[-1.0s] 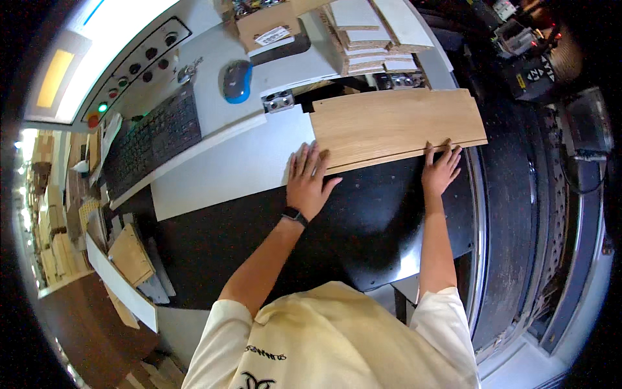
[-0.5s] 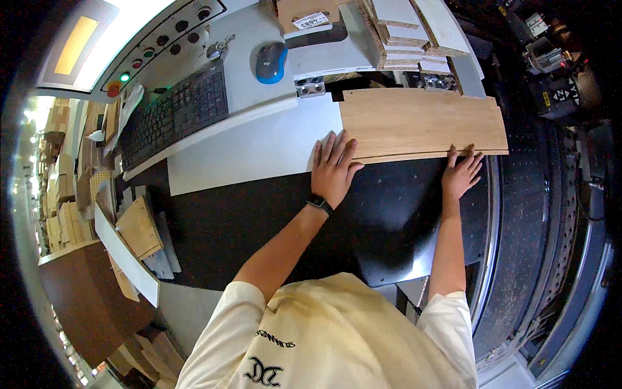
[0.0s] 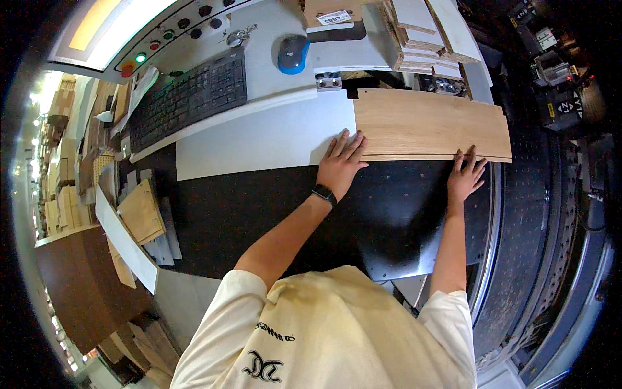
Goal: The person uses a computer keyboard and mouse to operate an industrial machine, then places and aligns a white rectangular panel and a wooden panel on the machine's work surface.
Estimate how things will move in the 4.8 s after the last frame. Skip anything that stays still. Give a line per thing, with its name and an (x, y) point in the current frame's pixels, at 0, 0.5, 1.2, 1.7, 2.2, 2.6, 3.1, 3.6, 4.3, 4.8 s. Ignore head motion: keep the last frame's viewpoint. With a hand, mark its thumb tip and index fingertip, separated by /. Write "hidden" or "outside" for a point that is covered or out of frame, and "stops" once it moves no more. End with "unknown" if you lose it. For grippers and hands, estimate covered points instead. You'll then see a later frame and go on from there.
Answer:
white rectangular panel: (266, 136) (267, 146) (265, 159) (270, 172) (275, 184) (275, 184) (275, 186) (267, 195) (260, 206) (262, 206)
grooved wooden panel: (439, 126) (441, 151) (443, 178) (453, 174) (453, 172) (453, 196) (451, 202) (449, 209) (402, 223) (404, 221)
left hand: (364, 166)/(365, 139) (361, 191)/(368, 168) (346, 217)/(350, 192) unknown

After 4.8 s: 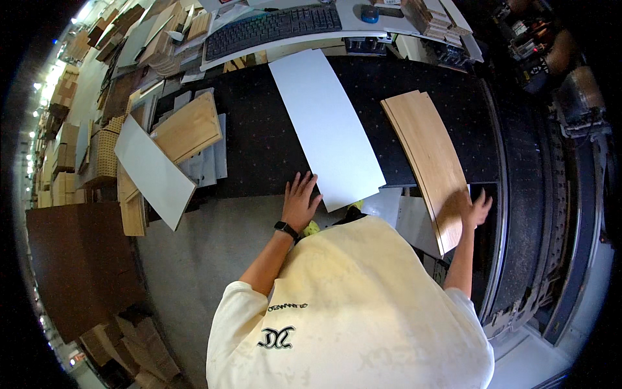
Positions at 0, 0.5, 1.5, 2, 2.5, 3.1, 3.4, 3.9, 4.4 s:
white rectangular panel: (325, 124) (327, 124) (333, 108) (334, 104) (337, 105) (339, 108) (347, 108) (361, 115) (364, 118)
grooved wooden panel: (432, 163) (433, 165) (453, 180) (452, 172) (451, 163) (451, 157) (450, 141) (439, 139) (434, 138)
left hand: (322, 196)/(315, 175) (330, 201)/(323, 173) (367, 173)/(372, 146) (376, 163)/(376, 135) (388, 171)/(390, 137) (389, 168)/(393, 138) (391, 165)/(395, 137) (393, 163)/(396, 136) (394, 161)/(395, 134)
right hand: (467, 193)/(485, 189) (456, 237)/(451, 235) (476, 224)/(473, 222) (479, 198)/(481, 204) (479, 183)/(493, 180) (475, 171)/(483, 166) (426, 111)/(432, 102) (403, 111)/(412, 104) (402, 109)/(412, 111)

